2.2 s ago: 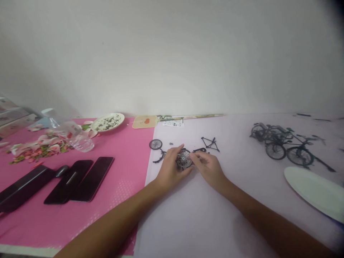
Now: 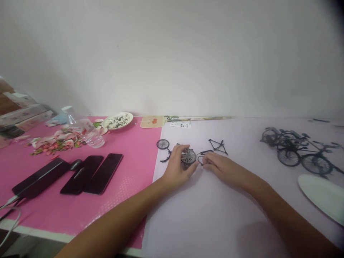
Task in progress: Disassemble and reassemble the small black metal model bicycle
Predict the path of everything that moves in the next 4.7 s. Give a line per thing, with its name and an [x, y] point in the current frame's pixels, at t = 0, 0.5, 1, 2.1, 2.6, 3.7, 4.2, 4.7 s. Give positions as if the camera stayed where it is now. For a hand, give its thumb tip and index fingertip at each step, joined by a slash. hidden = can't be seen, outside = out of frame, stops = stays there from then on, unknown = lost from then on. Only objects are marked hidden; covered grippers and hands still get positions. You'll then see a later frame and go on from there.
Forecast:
spoked model bicycle wheel: [188, 157] [190, 159] [192, 160] [194, 162] stops
black model tire ring: [202, 160] [203, 159] [198, 160] [195, 163] [193, 164] stops
left hand: [197, 163]/[191, 147] [196, 168]/[193, 149] [201, 171]/[195, 150] [201, 172]/[197, 152] [198, 172]/[198, 152] [198, 171]/[194, 151] [197, 172]/[196, 152] [192, 176]/[200, 153]
right hand: [206, 163]/[207, 168] [204, 152]/[204, 155] [201, 152]/[203, 153] [201, 154]/[202, 156] [199, 156]/[200, 157] [200, 156]/[200, 156] [199, 157]/[199, 157] [197, 157]/[196, 160]

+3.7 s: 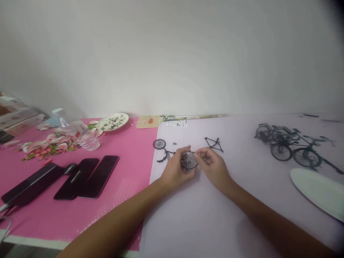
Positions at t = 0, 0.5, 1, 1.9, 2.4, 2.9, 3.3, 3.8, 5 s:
left hand: [195, 170]/[190, 150] [193, 170]/[191, 150] [189, 174]/[195, 152] [195, 165]/[188, 145] [191, 165]/[188, 145] [193, 164]/[188, 146] [192, 164]/[189, 146] [190, 167]/[188, 147] [196, 168]/[192, 149]
right hand: [196, 154]/[196, 155] [195, 156]/[195, 155] [193, 155]/[192, 159] [196, 153]/[197, 153] [195, 154]/[195, 159] [195, 155]/[195, 160] [194, 156]/[195, 160] [194, 157]/[193, 163] [195, 155]/[196, 162]

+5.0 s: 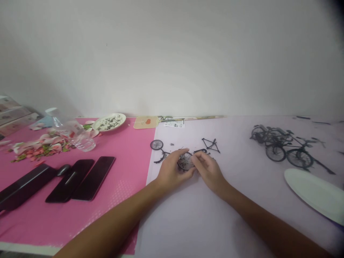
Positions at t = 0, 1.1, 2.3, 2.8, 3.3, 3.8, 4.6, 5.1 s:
spoked model bicycle wheel: [185, 162] [186, 162] [191, 159] [190, 160] [188, 158] [177, 149] [157, 145] [158, 145]
black model tire ring: [185, 162] [186, 162] [191, 159] [190, 160] [188, 158] [177, 149] [157, 145] [158, 145]
left hand: [193, 169]/[188, 150] [185, 165]/[188, 153] [182, 163]/[184, 151] [196, 170]/[190, 150] [193, 168]/[186, 149] [180, 156]/[176, 141] [157, 149]/[156, 137] [159, 149]/[156, 137]
right hand: [192, 156]/[193, 162] [192, 156]/[192, 162] [197, 161]/[199, 163] [198, 164]/[199, 165] [197, 152]/[194, 158] [196, 153]/[193, 157] [194, 153]/[192, 159] [184, 170]/[179, 161]

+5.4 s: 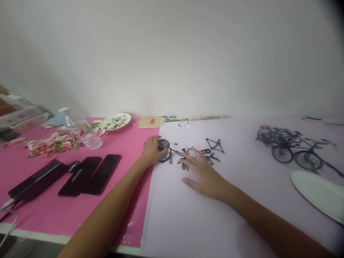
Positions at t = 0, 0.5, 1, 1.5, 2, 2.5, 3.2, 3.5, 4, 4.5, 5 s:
left hand: [167, 148]/[162, 138] [170, 150]/[164, 139] [170, 150]/[165, 140] [169, 150]/[165, 140] [170, 150]/[165, 141] [170, 150]/[165, 141] [170, 150]/[165, 141] [170, 150]/[165, 141] [170, 150]/[166, 141] [178, 151]/[178, 145] [187, 164]/[192, 156]
right hand: [184, 179]/[179, 162] [191, 165]/[188, 161] [191, 164]/[188, 161] [193, 160]/[188, 160] [195, 159]/[190, 155] [199, 157]/[194, 154] [194, 161]/[190, 161] [194, 160]/[190, 160] [194, 157]/[194, 154] [196, 155]/[197, 152] [201, 152]/[203, 150]

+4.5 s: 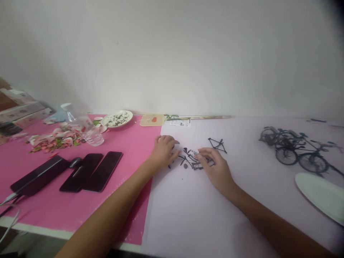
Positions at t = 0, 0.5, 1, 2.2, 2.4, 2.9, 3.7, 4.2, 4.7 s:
curved black model fender: [169, 166] hidden hidden [160, 152] [160, 151] stops
left hand: [180, 150]/[179, 144] [189, 163]/[194, 155] [180, 158]/[187, 151] [166, 143]/[166, 137] [168, 143]/[168, 140] [189, 163]/[189, 155] [181, 150]/[181, 147] stops
right hand: [198, 155]/[199, 151] [203, 152]/[205, 150] [202, 153]/[204, 151] [201, 154]/[202, 153] [200, 155]/[202, 153] [197, 157]/[198, 155] [197, 161]/[194, 162] [202, 158]/[197, 154] [200, 159]/[198, 157]

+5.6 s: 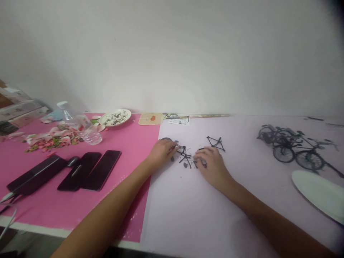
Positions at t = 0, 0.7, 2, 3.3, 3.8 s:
left hand: [178, 148]/[178, 147] [178, 148]/[178, 148] [188, 152]/[190, 150] [194, 153]/[190, 150] [192, 150]/[189, 148]
right hand: [199, 159]/[194, 159] [197, 158]/[193, 159] [197, 154]/[199, 151] [193, 157]/[197, 157] [194, 156]/[196, 155]

